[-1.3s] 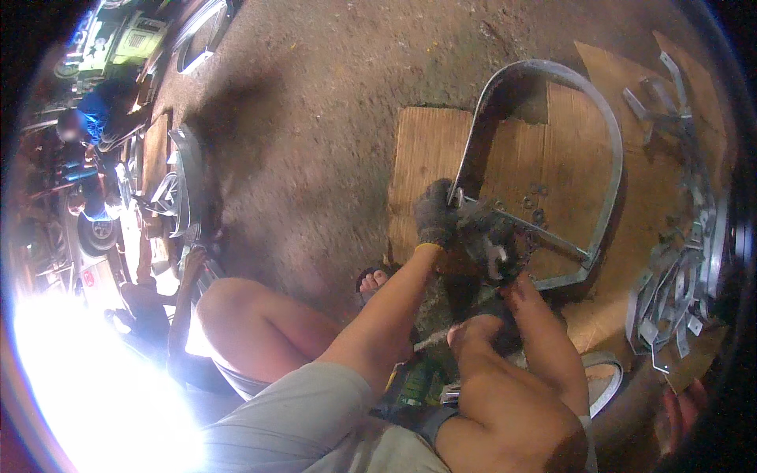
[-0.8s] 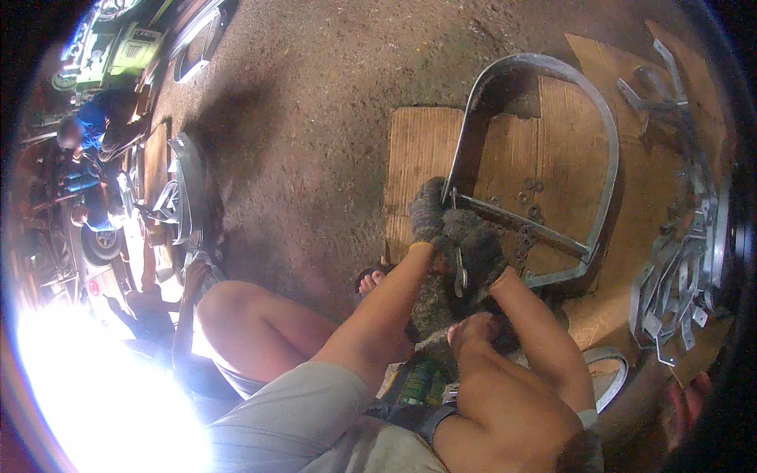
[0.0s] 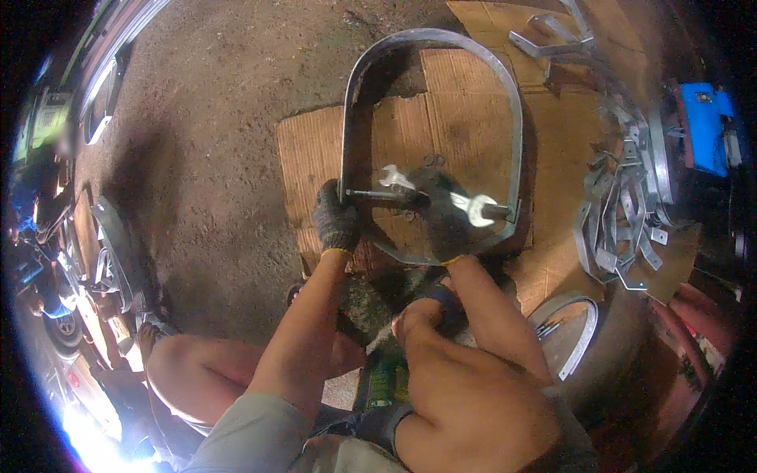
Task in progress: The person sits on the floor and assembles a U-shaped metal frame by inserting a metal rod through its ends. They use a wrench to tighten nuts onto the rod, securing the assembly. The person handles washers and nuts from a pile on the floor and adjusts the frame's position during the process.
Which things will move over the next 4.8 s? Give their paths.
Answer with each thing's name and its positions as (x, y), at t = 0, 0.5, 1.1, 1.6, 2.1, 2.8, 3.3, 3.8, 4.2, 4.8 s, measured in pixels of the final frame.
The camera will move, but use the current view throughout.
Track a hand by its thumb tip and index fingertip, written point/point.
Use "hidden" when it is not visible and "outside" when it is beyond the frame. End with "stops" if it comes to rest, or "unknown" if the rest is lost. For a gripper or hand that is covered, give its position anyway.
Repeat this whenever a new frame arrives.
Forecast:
U-shaped metal frame with cross rod: (432, 148) (430, 148) (431, 149) (432, 145) (427, 146) (413, 173) (434, 147) (430, 138) (428, 135) (421, 134)
silver double open-ended wrench: (439, 195) (477, 234) (551, 251) (420, 229) (546, 269) hidden hidden (392, 180) (384, 214) (389, 156)
left hand: (351, 197)/(341, 187) (349, 194)/(343, 184) (346, 195)/(340, 186) (350, 195)/(342, 187) (359, 202)/(330, 181) (352, 227)/(338, 218) (347, 221)/(335, 214) (363, 195)/(338, 175) (369, 193)/(353, 177) (369, 194)/(353, 179)
right hand: (419, 200)/(417, 183) (468, 237)/(471, 230) (552, 233)/(545, 243) (455, 251)/(441, 222) (548, 273)/(553, 240) unknown

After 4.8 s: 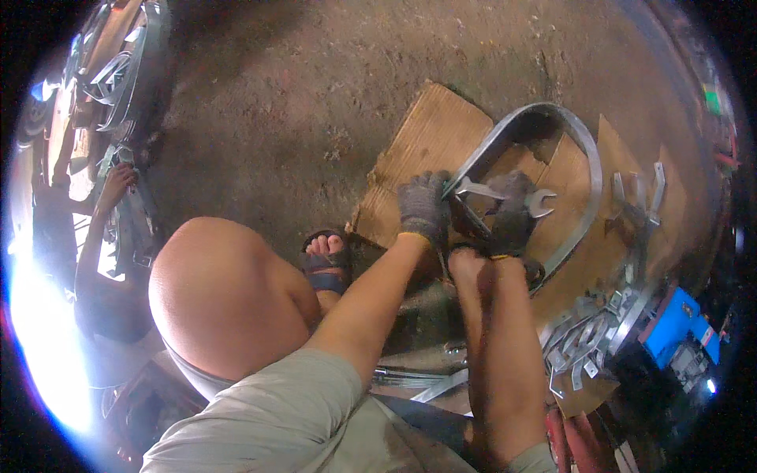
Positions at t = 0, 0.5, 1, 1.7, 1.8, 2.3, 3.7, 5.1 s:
U-shaped metal frame with cross rod: (525, 194) (525, 196) (525, 195) (527, 195) (526, 194) (515, 207) (523, 208) (516, 211)
silver double open-ended wrench: (506, 196) (491, 203) (505, 194) (501, 173) (504, 174) (456, 238) (466, 245) (551, 318)
left hand: (450, 200)/(447, 179) (452, 201)/(448, 177) (451, 200)/(449, 179) (453, 201)/(451, 179) (451, 197)/(447, 177) (447, 213)/(439, 192) (450, 214)/(445, 192) (464, 242)/(456, 223)
right hand: (510, 179)/(502, 182) (502, 174)/(483, 185) (508, 176)/(494, 184) (521, 140)/(508, 162) (517, 141)/(506, 163) (456, 194)/(456, 205) (451, 220)/(448, 225) (545, 309)/(557, 302)

